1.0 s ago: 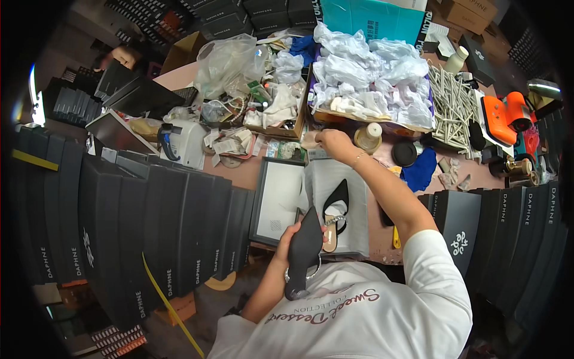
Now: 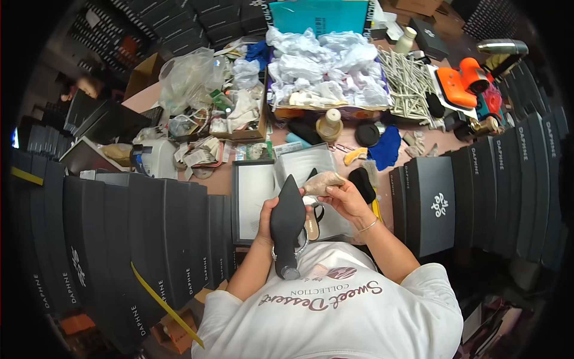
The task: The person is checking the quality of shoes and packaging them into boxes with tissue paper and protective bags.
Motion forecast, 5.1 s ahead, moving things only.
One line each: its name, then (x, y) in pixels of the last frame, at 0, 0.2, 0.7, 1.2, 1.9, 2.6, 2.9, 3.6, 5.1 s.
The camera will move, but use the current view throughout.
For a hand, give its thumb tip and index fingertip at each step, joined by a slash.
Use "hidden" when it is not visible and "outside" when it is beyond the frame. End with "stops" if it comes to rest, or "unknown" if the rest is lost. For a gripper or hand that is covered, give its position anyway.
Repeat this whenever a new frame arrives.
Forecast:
black pointed high-heel shoe: (288, 223) (296, 224) (291, 226) (294, 227) (300, 214) (298, 200) (304, 200) (299, 207) (288, 210)
small beige wiping cloth: (322, 183) (330, 189) (319, 211) (320, 197) (354, 186) (344, 186) (366, 147) (339, 117) (355, 112)
left hand: (275, 197)/(302, 192) (286, 195)/(308, 191) (281, 199)/(307, 198) (288, 198)/(313, 195) (293, 183)/(312, 184) (285, 176)/(301, 173) (293, 177)/(308, 174) (288, 184)/(305, 182) (276, 184)/(287, 173)
right hand: (327, 186)/(321, 177) (331, 191)/(327, 182) (319, 216)/(315, 209) (320, 200)/(314, 194) (359, 174)/(342, 170) (346, 178)/(340, 172) (363, 140)/(363, 136) (343, 130)/(334, 112) (355, 121)/(353, 101)

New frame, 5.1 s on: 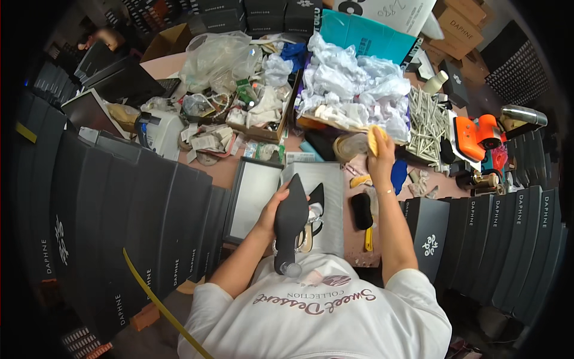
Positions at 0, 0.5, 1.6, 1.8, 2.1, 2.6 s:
black pointed high-heel shoe: (291, 220) (295, 231) (289, 240) (288, 243) (292, 243) (285, 242)
small beige wiping cloth: (375, 139) (294, 237) (296, 213) (295, 245) (300, 213) (271, 224)
left hand: (285, 192)/(297, 183) (285, 202)/(302, 195) (279, 210)/(297, 204) (277, 210)/(300, 209) (283, 212)/(305, 206) (274, 207)/(294, 202)
right hand: (372, 148)/(376, 129) (300, 240)/(303, 236) (294, 245)/(295, 243) (301, 249)/(303, 248) (300, 241)/(301, 238) (286, 224)/(287, 219)

